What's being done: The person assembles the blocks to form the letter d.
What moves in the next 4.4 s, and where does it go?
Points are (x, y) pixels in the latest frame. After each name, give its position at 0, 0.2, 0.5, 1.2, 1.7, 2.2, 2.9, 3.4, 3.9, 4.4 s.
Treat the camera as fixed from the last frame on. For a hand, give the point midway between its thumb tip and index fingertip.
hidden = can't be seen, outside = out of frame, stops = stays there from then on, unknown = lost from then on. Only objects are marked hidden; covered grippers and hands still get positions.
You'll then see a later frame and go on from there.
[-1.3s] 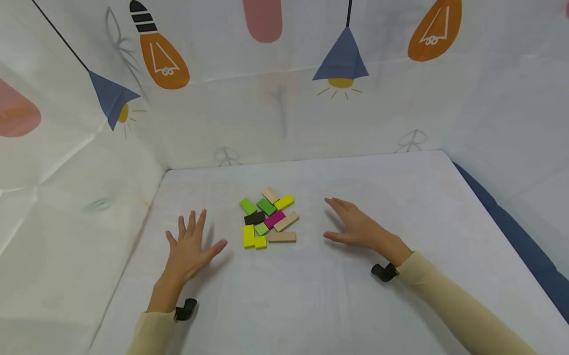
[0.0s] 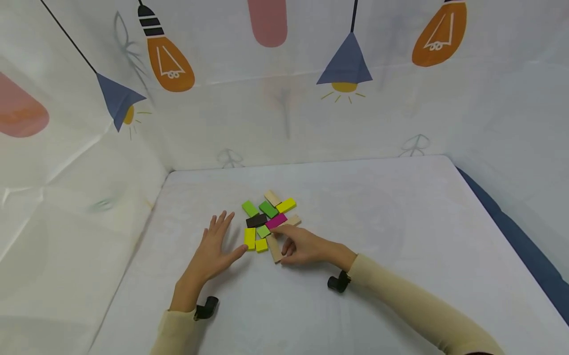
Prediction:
long plain wooden block: (275, 248) (274, 248) (275, 252) (299, 244) (314, 235) (321, 232) (341, 229) stops
long plain wooden block: (293, 222) (293, 222) (293, 222) (293, 222) (293, 222) (293, 228) (293, 227) (295, 227) (299, 229) (308, 236)
right hand: (275, 250) (273, 250) (272, 255) (297, 248) (313, 237) (321, 234) (341, 231) stops

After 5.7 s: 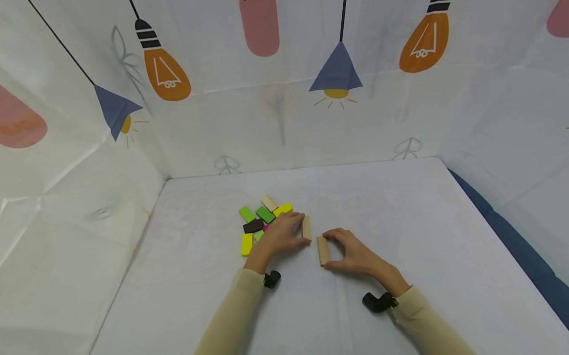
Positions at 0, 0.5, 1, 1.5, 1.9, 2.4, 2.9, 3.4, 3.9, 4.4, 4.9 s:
long plain wooden block: (307, 228) (305, 226) (312, 221) (313, 221) (316, 223) stops
left hand: (309, 231) (308, 228) (314, 224) (313, 222) (316, 222) (319, 223) (320, 224) (310, 223) (281, 217) (273, 216) (270, 216)
right hand: (325, 254) (327, 254) (327, 254) (327, 255) (326, 254) (327, 253) (326, 254) (325, 243) (322, 241) stops

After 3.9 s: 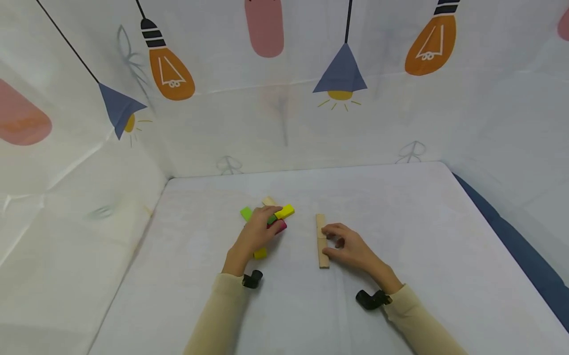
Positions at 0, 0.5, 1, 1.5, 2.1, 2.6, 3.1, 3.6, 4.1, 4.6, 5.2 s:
short pale wooden block: (269, 202) (269, 202) (269, 202) (269, 202) (269, 202) (269, 202) (270, 203) (270, 204) (269, 203) (269, 200) (284, 193)
left hand: (283, 219) (275, 217) (272, 217) (264, 216) (268, 213) (271, 202) (271, 205) (268, 205) (267, 205) (268, 203) (286, 196)

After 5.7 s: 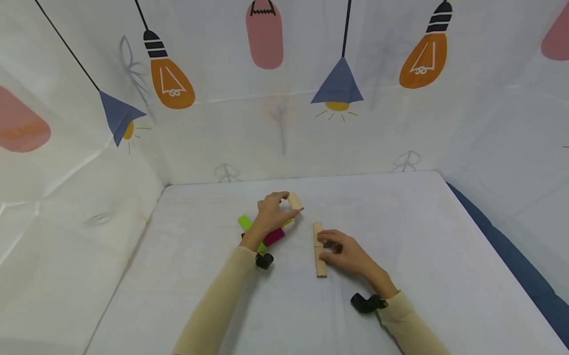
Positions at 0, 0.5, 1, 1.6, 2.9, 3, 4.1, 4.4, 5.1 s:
short pale wooden block: (295, 202) (306, 205) (307, 207) (315, 211) (315, 215) stops
left hand: (295, 204) (306, 207) (306, 209) (315, 213) (315, 216) (315, 216) (315, 215) (315, 215) (287, 208)

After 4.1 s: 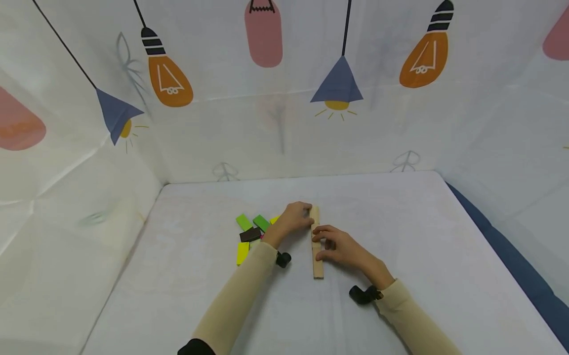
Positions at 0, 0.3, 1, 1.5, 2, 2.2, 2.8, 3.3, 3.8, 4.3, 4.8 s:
light green rectangular block: (244, 222) (244, 222) (244, 222) (244, 222) (243, 224) (241, 223) (238, 221) (239, 221) (239, 220) (238, 211) (258, 205)
left hand: (314, 215) (314, 215) (285, 208) (251, 215) (243, 220) (240, 220) (237, 219) (236, 223) (236, 223) (236, 215) (257, 209)

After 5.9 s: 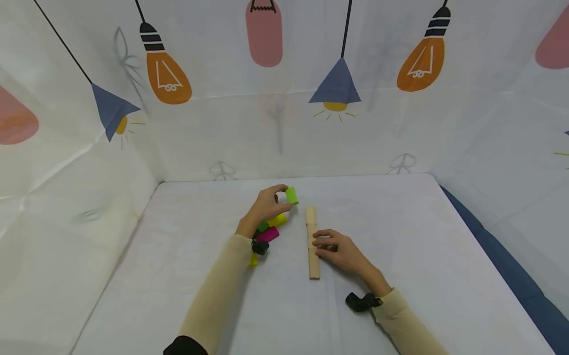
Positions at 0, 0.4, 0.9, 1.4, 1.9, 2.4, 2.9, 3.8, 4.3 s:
light green rectangular block: (292, 195) (299, 193) (306, 196) (309, 195) (310, 198) stops
left hand: (291, 198) (299, 196) (305, 197) stops

